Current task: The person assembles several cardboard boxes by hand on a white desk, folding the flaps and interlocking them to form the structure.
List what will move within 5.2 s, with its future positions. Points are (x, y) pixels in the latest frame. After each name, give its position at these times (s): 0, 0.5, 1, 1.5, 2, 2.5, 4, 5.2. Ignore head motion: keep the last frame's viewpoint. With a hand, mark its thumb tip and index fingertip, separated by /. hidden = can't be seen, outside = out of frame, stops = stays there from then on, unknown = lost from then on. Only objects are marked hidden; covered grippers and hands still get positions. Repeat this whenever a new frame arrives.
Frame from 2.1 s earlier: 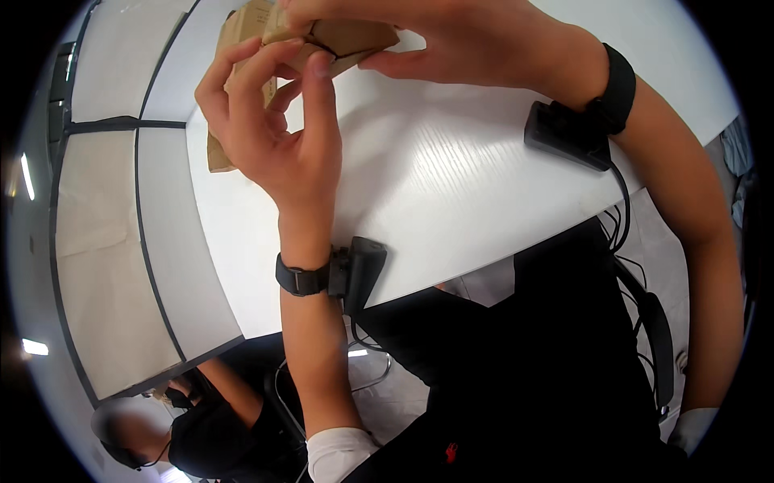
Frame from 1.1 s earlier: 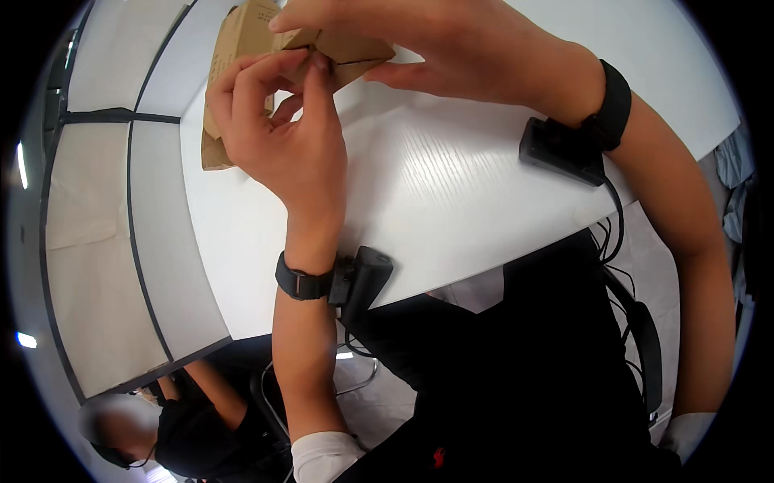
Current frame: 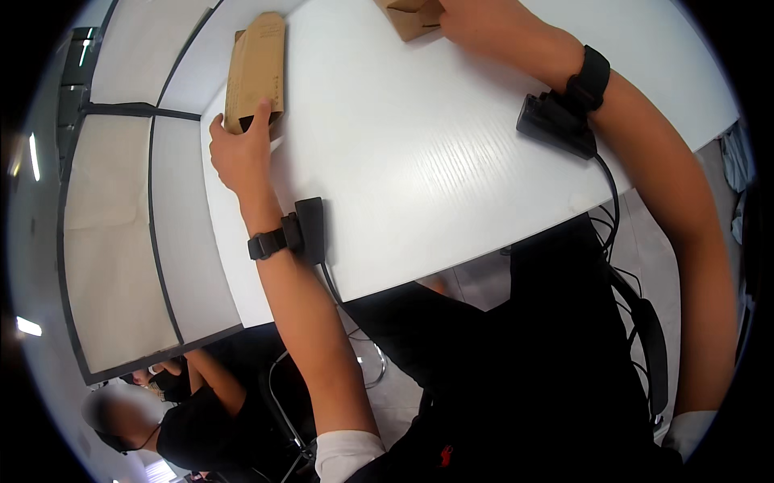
brown cardboard box: (411, 16) (419, 12) (432, 5) stops
brown cardboard box with green panel: (258, 72) (232, 70) (260, 77) (300, 119) (342, 52) (335, 52) (310, 43) (320, 69)
left hand: (264, 102)/(217, 118) (190, 121)/(203, 115) (184, 119)/(210, 91) (276, 85)/(253, 69) (343, 82)/(277, 29) (303, 82)/(313, 50) (322, 65)/(296, 62) (315, 66)/(273, 62)
right hand: (446, 6)/outside (374, 40)/(275, 6) (359, 151)/(324, 6) (367, 130)/outside (384, 62)/outside (361, 45)/outside (342, 75)/(306, 11) (337, 70)/(327, 51)

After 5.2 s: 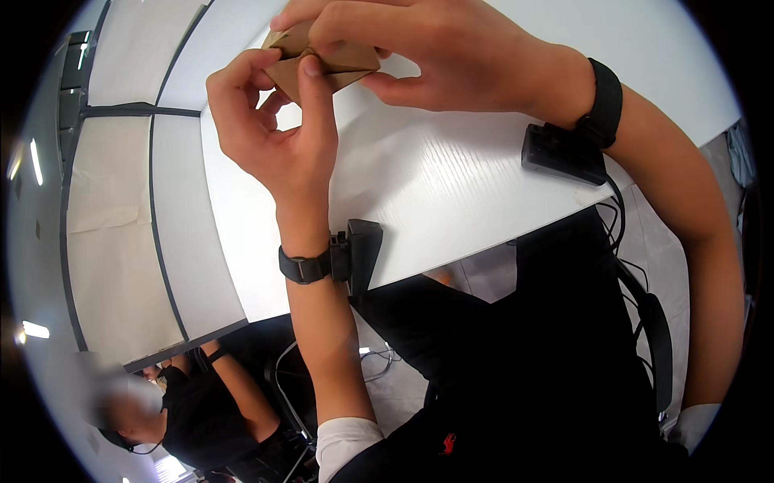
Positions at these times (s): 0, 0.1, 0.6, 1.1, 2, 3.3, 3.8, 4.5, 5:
brown cardboard box: outside outside outside outside outside outside outside (203, 334) hidden
brown cardboard box with green panel: (324, 60) (324, 60) (326, 44) (309, 49) (37, 299) hidden hidden hidden hidden
left hand: (318, 58)/(275, 54) (317, 59)/(275, 55) (311, 60)/(278, 43) (349, 58)/(288, 50) (109, 352)/(74, 388) (395, 106)/(345, 42) (308, 3)/(226, 15) (206, 320)/(193, 326) (204, 345)/(189, 345)
right hand: (341, 62)/(331, 42) (340, 61)/(329, 42) (376, 75)/outside (392, 94)/(334, 31) (393, 90)/(347, 75) (395, 112)/(364, 103) (395, 112)/(368, 109) (416, 98)/(400, 102) (423, 102)/(408, 104)

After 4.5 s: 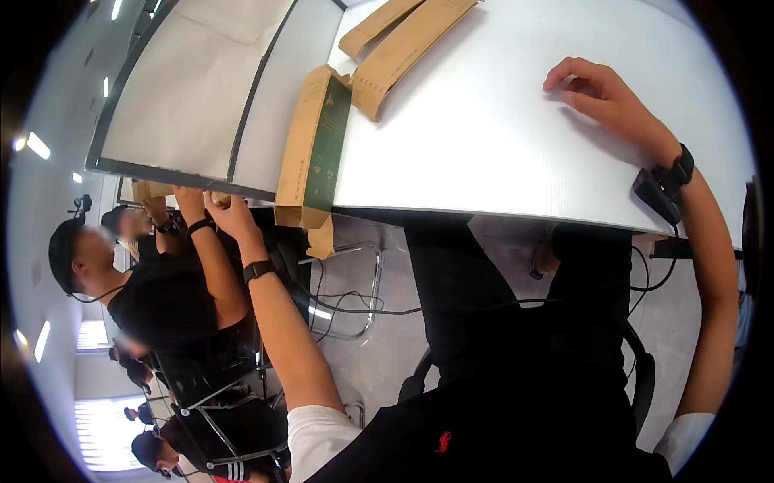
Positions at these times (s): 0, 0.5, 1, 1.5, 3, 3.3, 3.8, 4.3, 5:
brown cardboard box with green panel: (314, 147) (314, 147) (358, 77) outside (564, 29) (568, 32) (566, 29) (578, 22) (594, 30)
brown cardboard box with green panel: (377, 24) (377, 24) (377, 24) (552, 4) hidden hidden hidden hidden hidden
left hand: (231, 186)/(213, 186) (221, 203)/(205, 195) (379, 93)/(335, 71) (470, 38)/outside (533, 22)/(542, 10) (533, 19)/(542, 18) (547, 44)/(554, 14) (567, 51)/(551, 11) (570, 27)/(544, 17)
right hand: (570, 98)/(556, 93) (573, 103)/(560, 99) (548, 107)/(532, 92) (564, 50)/(567, 16) (592, 35)/(578, 9) (585, 42)/(585, 18) (591, 37)/(598, 39) (593, 36)/outside (583, 49)/(601, 10)

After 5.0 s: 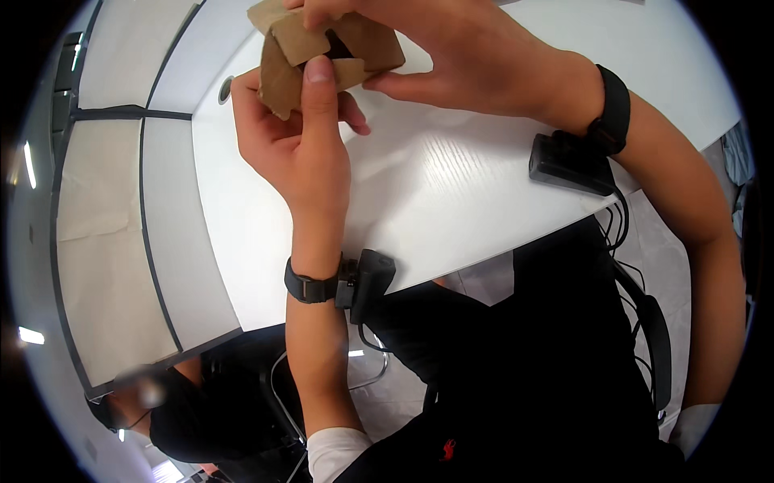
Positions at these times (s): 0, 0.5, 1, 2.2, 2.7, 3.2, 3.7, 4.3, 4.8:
brown cardboard box with green panel: (329, 54) (348, 49) (351, 61) (351, 68) (330, 54) (215, 109) (191, 161) stops
brown cardboard box with green panel: hidden hidden hidden hidden hidden outside (322, 15) (348, 48) (315, 133)
left hand: (322, 60)/(294, 67) (323, 107)/(299, 40) (326, 92)/(309, 57) (330, 66)/(298, 62) (345, 90)/(294, 43) (228, 130)/(185, 150) (255, 68)/(257, 62) (310, 79)/(242, 32) (250, 88)/(212, 79)
right hand: (357, 71)/(318, 15) (347, 54)/(312, 25) (333, 69)/(318, 43) (336, 62)/(322, 38) (382, 70)/(313, 26) outside (362, 7)/outside (348, 17)/outside (349, 94)/(275, 26)

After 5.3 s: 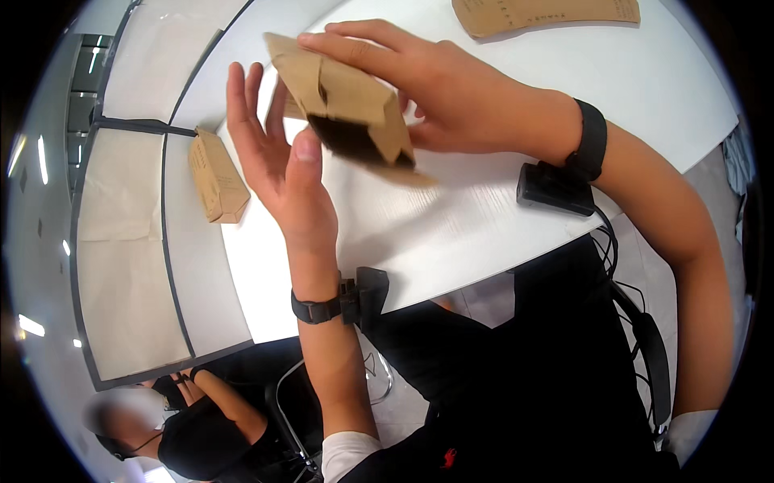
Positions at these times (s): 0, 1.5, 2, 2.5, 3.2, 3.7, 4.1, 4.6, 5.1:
brown cardboard box with green panel: (345, 106) (337, 109) (340, 96) (339, 85) (346, 77) (346, 80) (318, 86) (330, 90) (332, 69)
left hand: (295, 137)/(229, 75) (303, 118)/(286, 100) (366, 118)/(311, 77) (300, 115)/(293, 111) (337, 135)/(320, 94) (355, 116)/(324, 113) (319, 111)/(299, 124) (327, 110)/(287, 111) (323, 110)/(324, 89)
right hand: (381, 119)/(304, 51) (368, 152)/(320, 83) (395, 98)/(334, 62) (386, 74)/(392, 67) (377, 62)/(365, 40) (364, 68)/(373, 46) (362, 48)/(321, 26) (357, 84)/(322, 43) (360, 111)/(325, 30)

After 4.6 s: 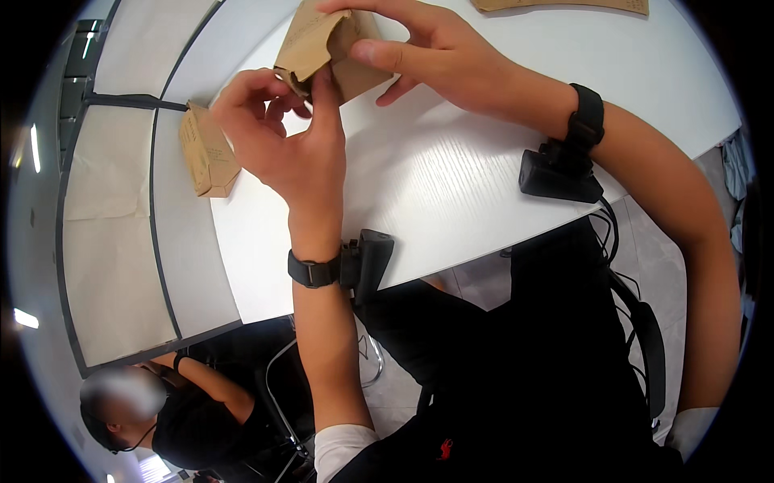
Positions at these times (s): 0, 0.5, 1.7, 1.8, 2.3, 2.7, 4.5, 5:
brown cardboard box with green panel: (333, 54) (336, 32) (344, 58) (343, 59) (347, 43) (349, 37) (215, 141) (215, 141)
brown cardboard box: (562, 4) (562, 4) (562, 4) (562, 4) (562, 4) (562, 4) hidden outside
left hand: (329, 69)/(287, 68) (325, 69)/(328, 47) (346, 63)/(305, 60) (345, 64)/(304, 58) (336, 66)/(309, 50) (343, 70)/(315, 34) (330, 70)/(317, 65) (339, 57)/(275, 36)
right hand: (364, 40)/(328, 2) (366, 69)/outside (362, 50)/(343, 36) (361, 50)/(342, 35) (364, 46)/(337, 15) (376, 85)/outside unknown

